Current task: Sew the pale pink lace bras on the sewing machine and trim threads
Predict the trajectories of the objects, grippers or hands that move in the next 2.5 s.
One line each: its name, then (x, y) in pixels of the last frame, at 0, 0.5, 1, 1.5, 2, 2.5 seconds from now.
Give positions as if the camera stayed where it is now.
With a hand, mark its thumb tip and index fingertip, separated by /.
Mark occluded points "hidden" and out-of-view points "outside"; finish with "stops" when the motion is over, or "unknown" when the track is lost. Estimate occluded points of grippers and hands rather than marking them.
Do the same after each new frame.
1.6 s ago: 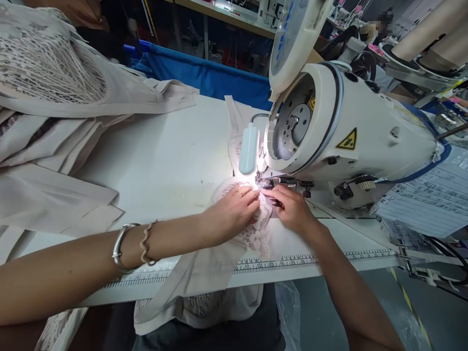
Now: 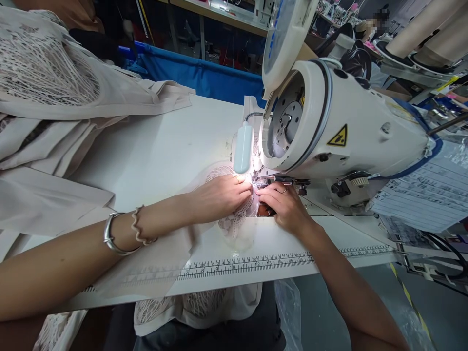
pale pink lace bra: (228, 195) (227, 193) (227, 186) (225, 180) (223, 174) (221, 168)
left hand: (242, 193)/(237, 205) (241, 192)/(239, 200) (241, 190)/(238, 201) (248, 205)/(244, 192) (245, 195)/(246, 197) (239, 194)/(252, 198)

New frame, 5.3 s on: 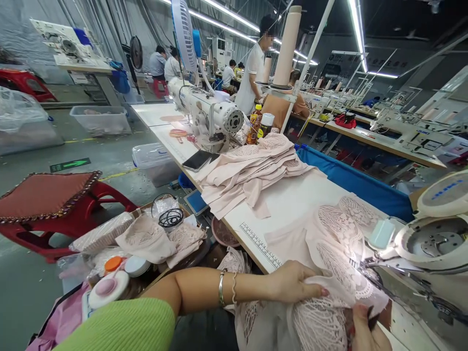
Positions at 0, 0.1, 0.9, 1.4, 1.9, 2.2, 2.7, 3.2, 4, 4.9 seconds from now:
pale pink lace bra: (333, 283) (330, 280) (324, 291) (320, 285) (348, 332) (356, 330) (349, 328) (350, 332) (350, 335) (349, 327)
thread snips with black blades: hidden (361, 313) (362, 306) (315, 297) (385, 339) (382, 291) (375, 292) (360, 292) (356, 292) (361, 286)
left hand: (329, 298)/(328, 299) (329, 295)/(326, 300) (337, 269)/(335, 293) (323, 237)/(319, 229) (340, 320)/(359, 320) (354, 304)/(369, 315) (354, 289)/(356, 278) (357, 290)/(351, 280) (356, 291)/(360, 274) (344, 274)/(353, 286)

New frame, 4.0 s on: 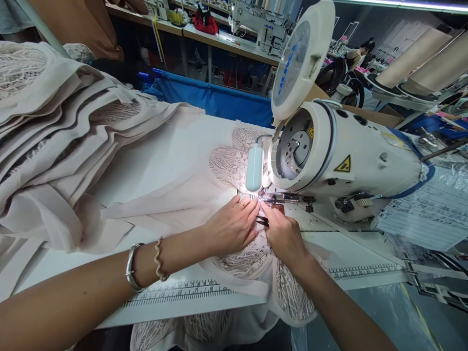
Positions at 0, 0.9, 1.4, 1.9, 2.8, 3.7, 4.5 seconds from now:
pale pink lace bra: (269, 258) (266, 255) (258, 254) (265, 245) (266, 238) (267, 228) (266, 228)
thread snips with black blades: (263, 221) (264, 215) (281, 246) (277, 229) (275, 222) (276, 218) (283, 230)
left hand: (261, 229)/(260, 207) (249, 220)/(258, 225) unknown
right hand: (273, 219)/(260, 202) (273, 214)/(260, 206) (274, 235)/(277, 241) (283, 229)/(264, 204) (281, 222)/(261, 204) (282, 210)/(265, 207) (294, 225)/(266, 214)

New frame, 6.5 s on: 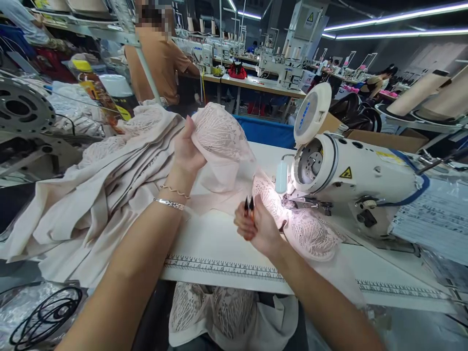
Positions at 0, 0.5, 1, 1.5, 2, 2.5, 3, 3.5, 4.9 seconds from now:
pale pink lace bra: (219, 141) (218, 138) (222, 324) (223, 345) outside outside outside outside outside
thread snips with black blades: (249, 209) (251, 180) (259, 277) outside outside outside outside outside outside
left hand: (190, 112)/(215, 112) (183, 109)/(213, 104) (218, 308)/(229, 298) (237, 339)/(267, 325) outside (226, 338)/outside (226, 337)/outside (228, 342)/outside outside
right hand: (250, 192)/(246, 216) (253, 168)/(252, 178) (250, 256)/(250, 278) (264, 348)/outside outside outside outside outside outside

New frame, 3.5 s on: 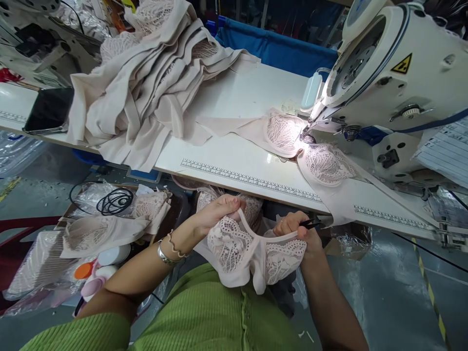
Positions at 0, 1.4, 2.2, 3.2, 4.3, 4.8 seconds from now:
pale pink lace bra: (256, 253) (263, 244) (256, 232) (262, 220) (260, 234) (264, 227)
thread snips with black blades: (308, 224) (291, 250) (308, 245) (319, 241) (320, 239) (300, 235)
left hand: (244, 199)/(227, 219) (261, 227)/(262, 227) (238, 215)/(235, 214) (237, 207)/(234, 206) (246, 225)/(246, 214) (271, 225)/(260, 233)
right hand: (301, 231)/(302, 237) (273, 246)/(283, 257) (288, 239)/(289, 248) (297, 228)/(302, 237) (295, 231)/(296, 241) (279, 230)/(285, 228)

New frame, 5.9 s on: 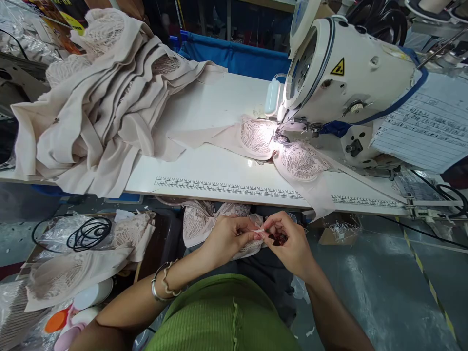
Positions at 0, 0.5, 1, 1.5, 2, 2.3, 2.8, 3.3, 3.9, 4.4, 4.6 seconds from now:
pale pink lace bra: (247, 239) (247, 241) (246, 240) (259, 254) (235, 266) (228, 230) (227, 223) stops
thread snips with black blades: (278, 236) (271, 234) (272, 231) (316, 286) (274, 236) (264, 224) (293, 184) (301, 152) (289, 157) (288, 154) (288, 151)
left hand: (263, 232)/(259, 236) (262, 230)/(260, 236) (258, 228)/(257, 233) (248, 217)/(258, 212) (197, 247)/(184, 264) (211, 217)/(210, 221) (259, 170)/(267, 168) (262, 151)/(262, 159) (256, 147)/(271, 148) (261, 140)/(267, 148) (264, 139)/(266, 146)
right hand: (259, 233)/(264, 231) (267, 224)/(259, 231) (266, 220)/(265, 221) (292, 308)/(297, 287) unknown

